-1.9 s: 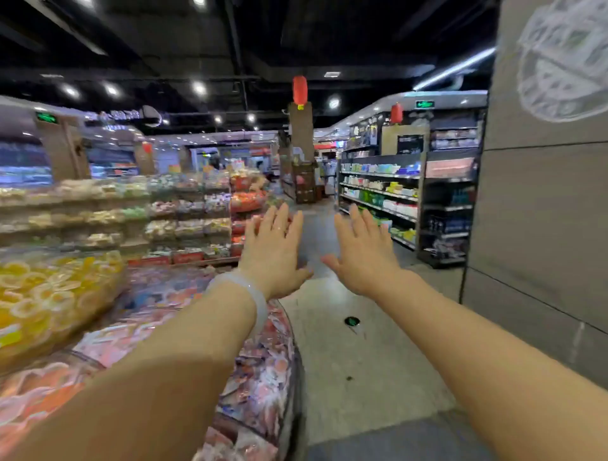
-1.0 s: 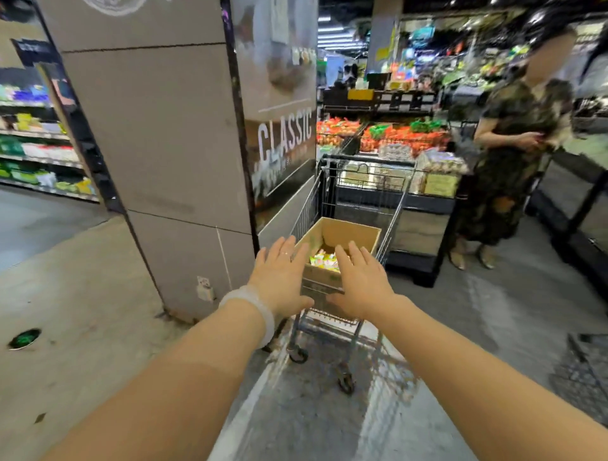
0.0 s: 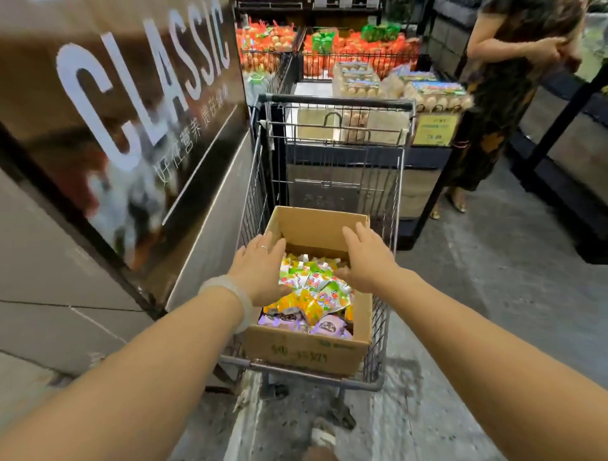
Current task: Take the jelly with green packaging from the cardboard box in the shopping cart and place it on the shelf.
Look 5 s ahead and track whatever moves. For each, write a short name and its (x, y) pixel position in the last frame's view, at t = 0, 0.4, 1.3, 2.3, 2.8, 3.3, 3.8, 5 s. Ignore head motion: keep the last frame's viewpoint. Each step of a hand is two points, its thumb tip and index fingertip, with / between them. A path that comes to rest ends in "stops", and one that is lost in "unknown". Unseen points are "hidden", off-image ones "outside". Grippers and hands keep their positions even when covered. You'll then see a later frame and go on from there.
green and orange Cici jelly pouch: hidden hidden (284, 284) (286, 281) (292, 226) (273, 210) outside hidden
green and orange Cici jelly pouch: hidden hidden (333, 298) (327, 281) (326, 227) (314, 202) (58, 416) hidden
left hand: (295, 284)/(284, 234) (297, 275)/(289, 243) (294, 294)/(273, 297) (292, 290)/(288, 288) (293, 251)/(292, 226) (286, 253)/(271, 216) outside unknown
right hand: (331, 268)/(344, 223) (316, 269)/(328, 242) (316, 297)/(331, 308) (315, 285)/(318, 284) (321, 240)/(321, 230) (314, 221)/(305, 205) (100, 412)/(61, 386) unknown

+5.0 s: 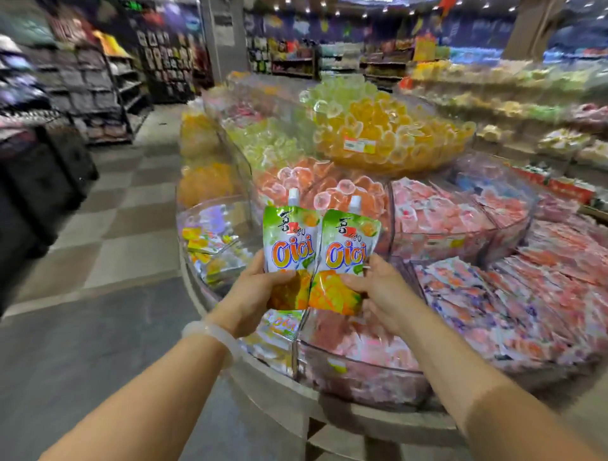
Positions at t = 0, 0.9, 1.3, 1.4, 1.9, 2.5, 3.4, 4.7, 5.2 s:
green and orange Cici jelly pouch: (291, 255) (264, 258) (268, 269) (269, 269) (277, 275) (274, 273) (242, 249) hidden hidden
green and orange Cici jelly pouch: (344, 259) (286, 266) (286, 273) (289, 273) (293, 281) (292, 282) (266, 254) hidden hidden
left hand: (296, 277)/(296, 253) (265, 271)/(268, 264) (263, 280)/(266, 274) (264, 278)/(266, 271) (272, 280)/(273, 286) (269, 294)/(260, 284) (306, 310)/(339, 256) unknown
right hand: (336, 281)/(342, 261) (295, 269)/(297, 274) (292, 280)/(297, 281) (296, 282)/(300, 281) (298, 286)/(303, 288) (281, 297)/(309, 296) (313, 300)/(354, 268) unknown

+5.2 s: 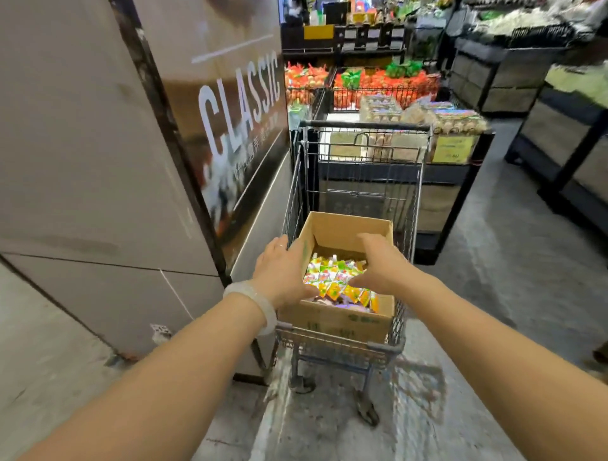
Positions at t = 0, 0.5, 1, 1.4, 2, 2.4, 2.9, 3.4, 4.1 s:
green and orange Cici jelly pouch: hidden hidden (325, 276) (325, 276) (323, 282) (328, 252) (323, 211) (249, 236) hidden
green and orange Cici jelly pouch: hidden hidden (339, 267) (342, 276) (346, 272) (351, 245) (349, 202) (288, 212) hidden
left hand: (321, 289)/(299, 234) (324, 260)/(312, 239) (325, 281)/(314, 274) (316, 276)/(304, 283) (332, 283)/(319, 289) (332, 259)/(326, 249) (331, 221)/(322, 208) (270, 246)/(253, 240) unknown
right hand: (346, 282)/(357, 235) (343, 263)/(355, 239) (333, 280)/(345, 274) (331, 275)/(338, 286) (343, 277)/(349, 280) (347, 247)/(349, 251) (347, 218)/(349, 206) (288, 233)/(280, 214) unknown

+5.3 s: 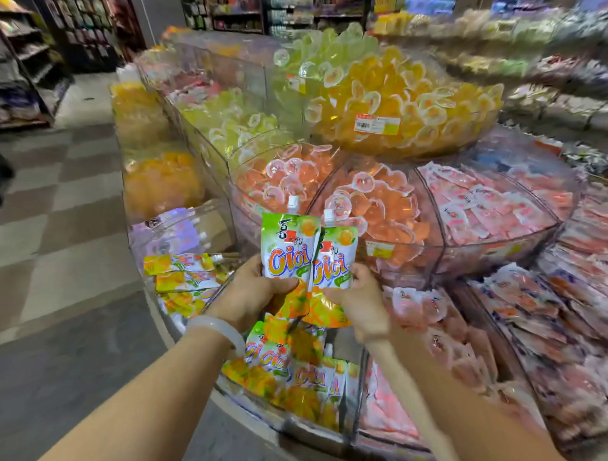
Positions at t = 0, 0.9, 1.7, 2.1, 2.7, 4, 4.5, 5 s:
green and orange Cici jelly pouch: (289, 261) (297, 320) (298, 321) hidden hidden hidden hidden hidden
green and orange Cici jelly pouch: (332, 272) (320, 317) (327, 315) (327, 315) hidden hidden hidden hidden
left hand: (301, 285)/(291, 268) (297, 332)/(288, 317) (274, 331)/(288, 312) (325, 326)/(340, 281) unknown
right hand: (320, 293)/(332, 270) (328, 338)/(347, 334) (321, 359)/(335, 346) (323, 347)/(334, 327) unknown

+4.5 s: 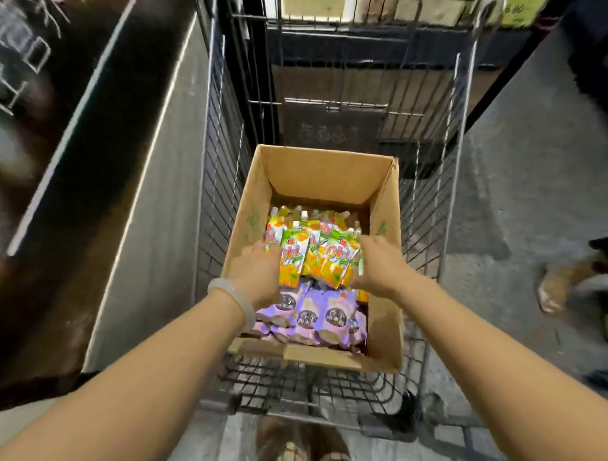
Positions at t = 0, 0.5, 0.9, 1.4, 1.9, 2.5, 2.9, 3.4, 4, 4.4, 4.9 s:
green and orange Cici jelly pouch: (294, 257) (294, 257) (297, 257) (294, 261) (274, 253) (252, 171) (235, 61) (166, 139) outside hidden hidden
green and orange Cici jelly pouch: (337, 258) (337, 258) (338, 257) (325, 261) (308, 260) (309, 171) (321, 42) (280, 92) outside outside outside
left hand: (283, 295)/(276, 247) (298, 274)/(280, 258) (305, 268)/(284, 270) (295, 279)/(291, 268) (271, 275)/(274, 258) (259, 201)/(256, 173) (249, 104)/(237, 63) (212, 190)/(165, 134) outside unknown
right hand: (342, 282)/(355, 243) (324, 271)/(344, 254) (324, 266)/(349, 270) (313, 274)/(328, 265) (300, 275)/(316, 259) (299, 208)/(309, 178) (309, 104)/(321, 45) (288, 162)/(277, 88) (37, 351)/outside unknown

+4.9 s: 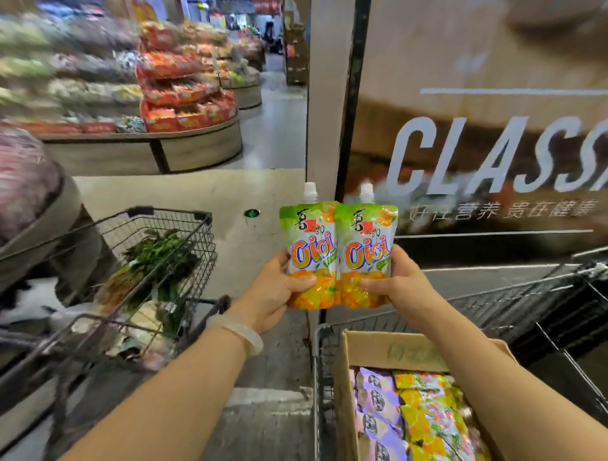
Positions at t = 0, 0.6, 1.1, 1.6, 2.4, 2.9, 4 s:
green and orange Cici jelly pouch: (311, 254) (196, 296) (57, 385) outside outside outside outside
green and orange Cici jelly pouch: (366, 254) (266, 275) (159, 325) outside outside outside outside
left hand: (320, 281)/(313, 251) (215, 324)/(201, 293) (92, 414)/(63, 380) outside outside outside outside
right hand: (356, 284)/(362, 250) (261, 313)/(260, 271) (162, 377)/(149, 329) outside outside outside outside

